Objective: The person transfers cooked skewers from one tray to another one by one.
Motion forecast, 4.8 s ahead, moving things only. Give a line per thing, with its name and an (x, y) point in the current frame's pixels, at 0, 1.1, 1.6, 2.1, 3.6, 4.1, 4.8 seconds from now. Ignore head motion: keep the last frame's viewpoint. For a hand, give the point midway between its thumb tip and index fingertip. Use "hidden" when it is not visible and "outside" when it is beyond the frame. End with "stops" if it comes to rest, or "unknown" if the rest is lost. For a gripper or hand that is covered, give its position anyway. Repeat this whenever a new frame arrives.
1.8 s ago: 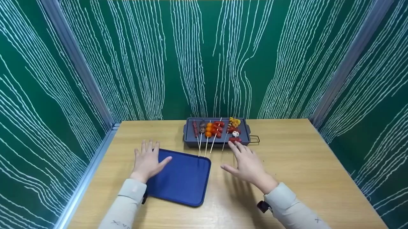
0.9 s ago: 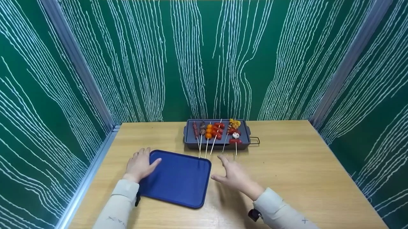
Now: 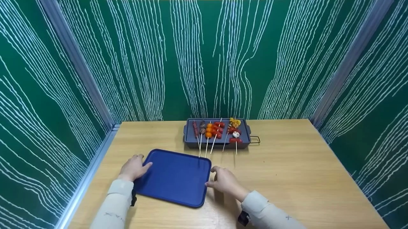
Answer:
blue plastic tray: (174, 177) (174, 177) (175, 177) (177, 178) (191, 179) (194, 179) (201, 180)
left hand: (155, 158) (149, 168) (149, 168) (151, 170) (164, 175) (166, 176) (173, 177)
right hand: (216, 177) (214, 180) (216, 181) (220, 179) (235, 177) (239, 177) (246, 177)

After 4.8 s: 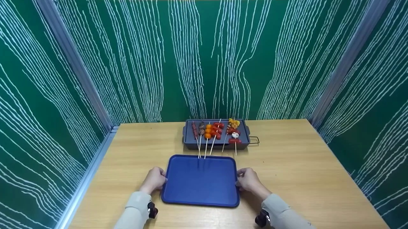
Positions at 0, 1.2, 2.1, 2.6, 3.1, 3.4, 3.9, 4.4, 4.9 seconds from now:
blue plastic tray: (201, 181) (214, 181) (218, 184) stops
left hand: (172, 178) (184, 181) (185, 183) (186, 183) (187, 181) stops
right hand: (245, 178) (258, 178) (262, 179) (262, 180) (262, 176) (264, 168) (264, 154) (257, 144) (252, 142)

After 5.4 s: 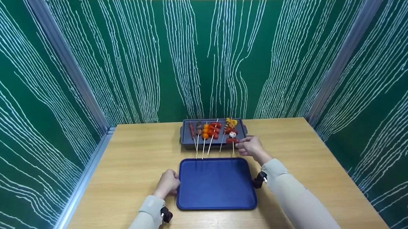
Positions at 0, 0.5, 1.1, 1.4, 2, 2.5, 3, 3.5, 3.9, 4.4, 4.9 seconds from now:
skewer with sausages, mushroom and yellow pieces: (233, 135) (233, 135) (232, 135) (233, 134) (232, 133) (234, 129) (234, 126) (237, 129) (238, 134) (239, 144) (239, 152)
right hand: (245, 143) (241, 147) (240, 147) (240, 147) (241, 145) (242, 142) (243, 141) (246, 145) (247, 151) (249, 161) (250, 171)

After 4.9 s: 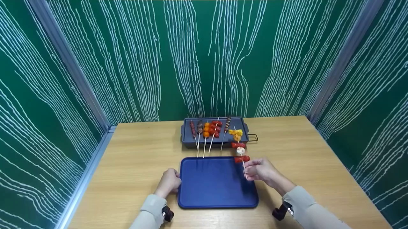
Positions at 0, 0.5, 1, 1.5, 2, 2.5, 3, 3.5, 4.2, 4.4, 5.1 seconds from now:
skewer with sausages, mushroom and yellow pieces: (240, 151) (240, 160) (240, 167) (241, 173) (241, 176) stops
right hand: (252, 169) (252, 179) (252, 186) (254, 192) (253, 195) (253, 194) (254, 195) (255, 195) (255, 173) (255, 167) (249, 152)

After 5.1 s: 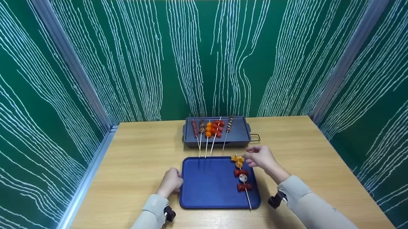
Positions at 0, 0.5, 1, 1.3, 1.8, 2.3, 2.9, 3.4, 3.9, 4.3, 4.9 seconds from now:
thin skewer with small brown and white meat pieces: (228, 130) (228, 130) (228, 130) (228, 130) (228, 130) (228, 130) (228, 130) (227, 130) (230, 124) (232, 121) (235, 120)
right hand: (251, 152) (249, 145) (243, 141) (240, 141) (235, 144) (232, 145) (232, 144) (232, 142) (234, 139) (237, 137) (241, 139)

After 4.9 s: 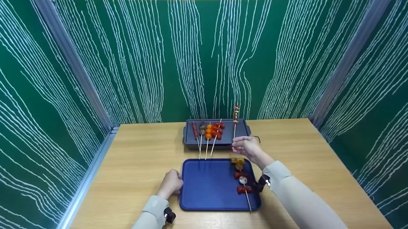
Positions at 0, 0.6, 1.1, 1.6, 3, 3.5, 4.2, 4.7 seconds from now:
thin skewer with small brown and white meat pieces: (235, 123) (234, 132) (232, 144) (231, 155) (232, 174) (231, 176) stops
right hand: (241, 141) (243, 153) (243, 167) (243, 178) (245, 197) stops

